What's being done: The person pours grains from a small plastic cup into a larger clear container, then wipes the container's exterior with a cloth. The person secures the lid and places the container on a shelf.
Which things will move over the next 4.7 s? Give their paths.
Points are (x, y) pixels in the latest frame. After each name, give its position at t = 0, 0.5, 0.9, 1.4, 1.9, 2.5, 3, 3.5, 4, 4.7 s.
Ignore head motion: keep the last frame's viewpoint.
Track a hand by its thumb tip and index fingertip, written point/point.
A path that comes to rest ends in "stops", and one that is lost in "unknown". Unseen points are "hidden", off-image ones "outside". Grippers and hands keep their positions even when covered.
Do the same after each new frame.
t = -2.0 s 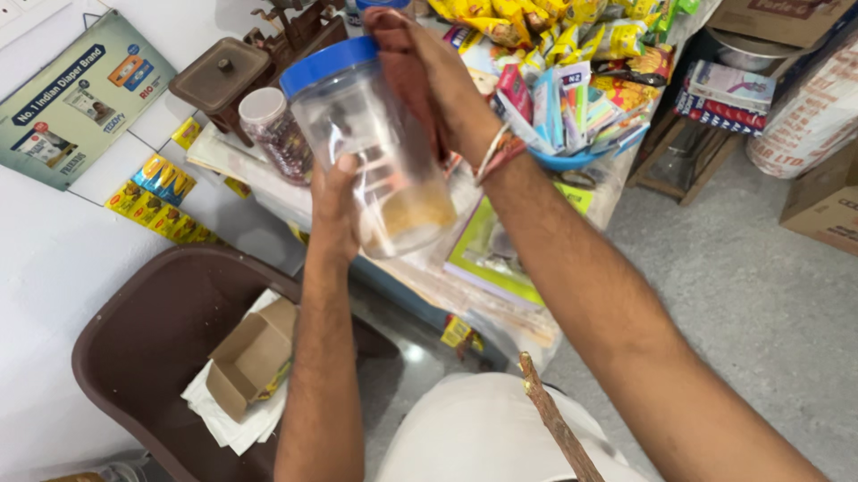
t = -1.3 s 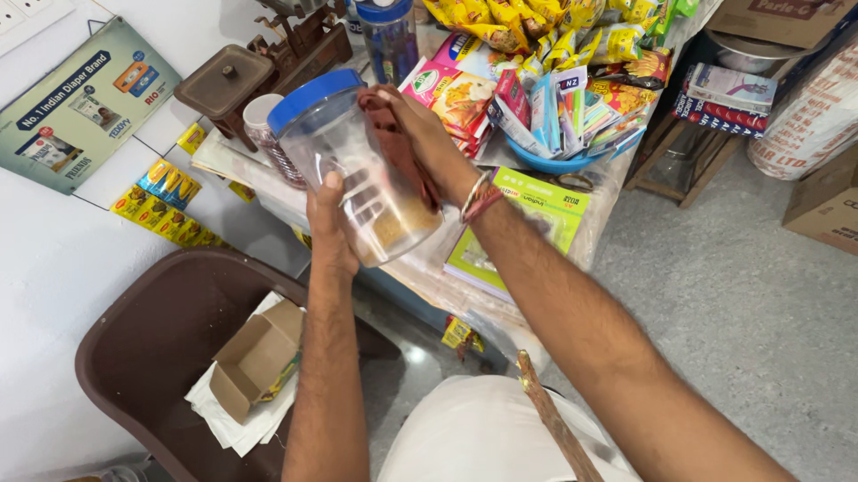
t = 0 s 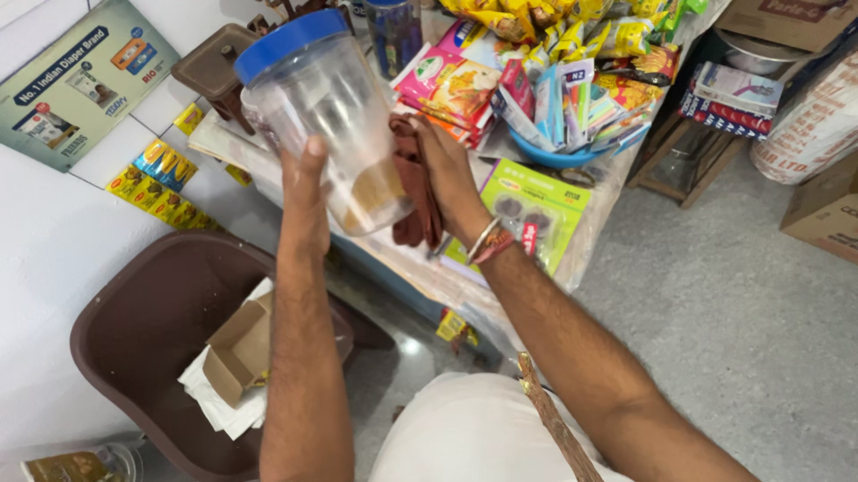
clear plastic jar with blue lid: (328, 123) (316, 116) (323, 128) (327, 126) (335, 132) (347, 142) (363, 145) (389, 147) (374, 119) (359, 127)
reddish-brown cloth: (414, 185) (390, 182) (395, 163) (395, 170) (387, 152) (384, 152) (396, 146) (422, 137) (391, 95) (358, 77)
left hand: (317, 151)/(298, 106) (330, 143)/(296, 120) (321, 147)/(317, 126) (328, 143)/(325, 126) (334, 149)/(326, 134) (339, 164)/(327, 151) (363, 159)/(353, 146) (395, 162)/(366, 150) (371, 126)/(352, 115) (352, 126)/(337, 107)
right hand: (421, 124)/(401, 122) (381, 152)/(398, 110) (384, 116)/(391, 88) (383, 128)/(395, 89) (366, 108)/(378, 64) (358, 111)/(374, 63) (356, 122)/(375, 62) (393, 119)/(410, 60) (372, 55)/(383, 10) (324, 44)/outside

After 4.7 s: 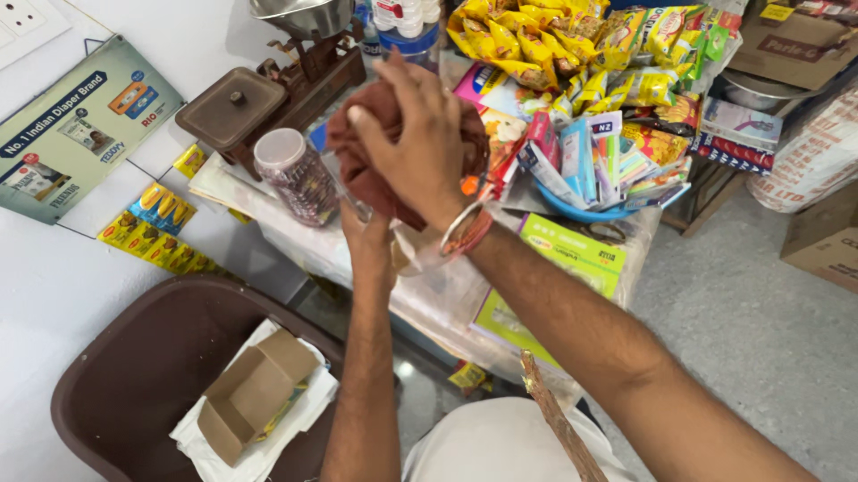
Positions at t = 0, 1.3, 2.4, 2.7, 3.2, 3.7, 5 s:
clear plastic jar with blue lid: (389, 194) (406, 141) (408, 141) (401, 131) (410, 135) (404, 132) (417, 136)
reddish-brown cloth: (395, 150) (434, 137) (477, 169) (464, 181) (473, 177) (470, 179) (474, 137)
left hand: (384, 197)/(361, 169) (390, 154)/(386, 144) (397, 148)/(397, 144) (398, 142)/(396, 131) (404, 139)/(402, 128) (402, 137)/(395, 127) (391, 160)/(411, 133)
right hand: (360, 116)/(381, 67) (412, 114)/(430, 65) (471, 120)/(453, 115) (441, 164)/(461, 114) (466, 125)/(471, 99) (454, 145)/(465, 105) (464, 81)/(448, 69)

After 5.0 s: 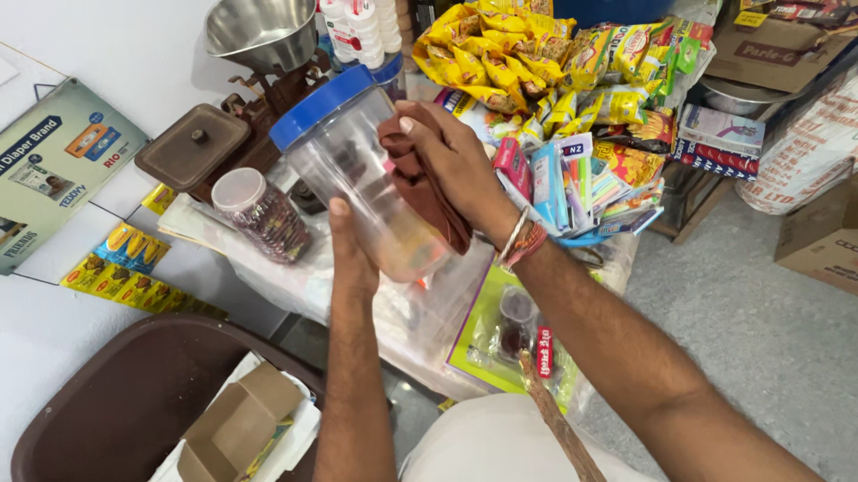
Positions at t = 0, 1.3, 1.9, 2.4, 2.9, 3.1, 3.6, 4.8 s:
clear plastic jar with blue lid: (367, 174) (395, 181) (388, 190) (392, 195) (395, 197) (394, 197) (382, 193) (371, 190)
reddish-brown cloth: (422, 177) (402, 136) (390, 132) (395, 153) (403, 157) (401, 160) (393, 168) (388, 180)
left hand: (335, 204)/(365, 169) (387, 193)/(362, 168) (378, 197)/(354, 165) (376, 199)/(358, 164) (381, 203)/(359, 173) (381, 205)/(362, 176) (364, 205)/(350, 175) (350, 214)/(341, 174)
right hand: (404, 121)/(391, 107) (382, 90)/(403, 47) (354, 101)/(387, 47) (352, 143)/(394, 64) (359, 147)/(399, 68) (365, 141)/(404, 73) (356, 158)/(390, 87) (354, 158)/(386, 97)

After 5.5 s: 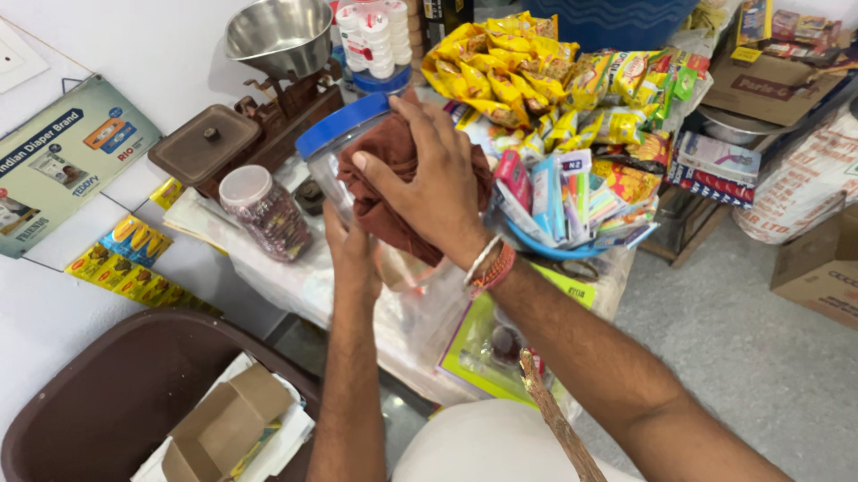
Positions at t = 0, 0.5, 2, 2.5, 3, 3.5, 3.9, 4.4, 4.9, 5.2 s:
clear plastic jar with blue lid: (375, 190) (382, 188) (367, 179) (352, 174) (322, 162) (336, 161) (362, 179) (371, 174) (381, 186) (387, 191)
reddish-brown cloth: (398, 185) (406, 183) (410, 193) (428, 201) (407, 224) (417, 216) (421, 191) (400, 169) (392, 146) (395, 137)
left hand: (360, 205)/(351, 178) (365, 204)/(354, 177) (344, 192)/(352, 167) (331, 192)/(334, 155) (304, 183)/(312, 152) (320, 188)/(343, 151) (323, 208)/(359, 177) (347, 196)/(343, 163) (374, 195)/(347, 171) (379, 207)/(350, 173)
right hand: (362, 164)/(398, 101) (368, 167)/(406, 102) (380, 175)/(405, 110) (405, 160)/(400, 135) (389, 208)/(406, 152) (367, 231)/(401, 148) (396, 154)/(414, 120) (370, 155)/(401, 81) (334, 179)/(357, 83) (379, 84)/(390, 59)

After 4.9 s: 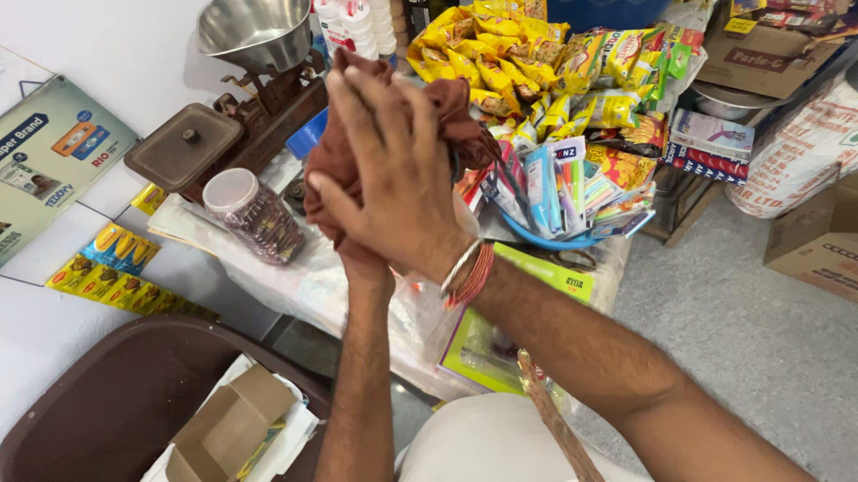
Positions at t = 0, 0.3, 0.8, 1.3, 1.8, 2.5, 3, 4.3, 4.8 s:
clear plastic jar with blue lid: (373, 187) (379, 193) (379, 195) (377, 186) (378, 190) (351, 172) (331, 141) (375, 177) (380, 178)
reddish-brown cloth: (382, 150) (385, 137) (387, 144) (394, 155) (395, 133) (398, 200) (400, 193) (406, 133) (390, 134)
left hand: (366, 197)/(336, 173) (371, 211)/(340, 174) (379, 199)/(353, 167) (369, 200)/(348, 161) (348, 206)/(345, 169) (325, 183)/(348, 153) (323, 167)/(327, 130) (329, 196)/(362, 159) (340, 192)/(358, 165)
right hand: (322, 187)/(341, 84) (365, 82)/(375, 53) (362, 115)/(389, 49) (358, 136)/(391, 61) (373, 79)/(356, 85) (383, 175)/(402, 116) (357, 221)/(376, 141) (381, 74)/(360, 45) (364, 78)/(361, 30)

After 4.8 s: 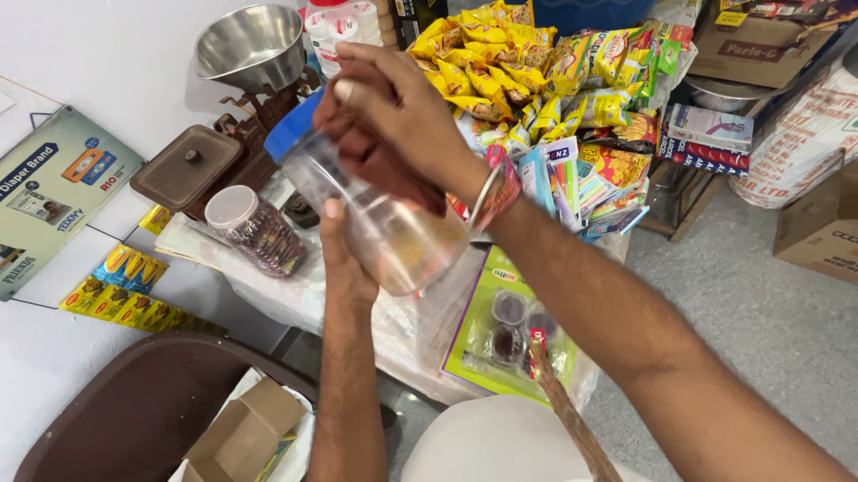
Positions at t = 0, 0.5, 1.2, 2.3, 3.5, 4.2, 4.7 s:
clear plastic jar with blue lid: (370, 187) (330, 158) (340, 140) (338, 124) (344, 107) (343, 100) (338, 108)
reddish-brown cloth: (375, 145) (397, 194) (430, 190) (441, 206) (451, 167) (479, 149) (468, 155)
left hand: (330, 203)/(348, 176) (314, 180)/(345, 154) (320, 147)/(312, 123) (346, 137)/(286, 122) (347, 143)/(323, 135) (372, 148)/(334, 106) (372, 149)/(338, 110)
right hand: (346, 92)/(341, 46) (362, 194)/(371, 137) (468, 153)/(428, 151) (469, 151)/(435, 147) (478, 117)/(460, 102) (481, 101)/(471, 86) (489, 111)/(467, 96)

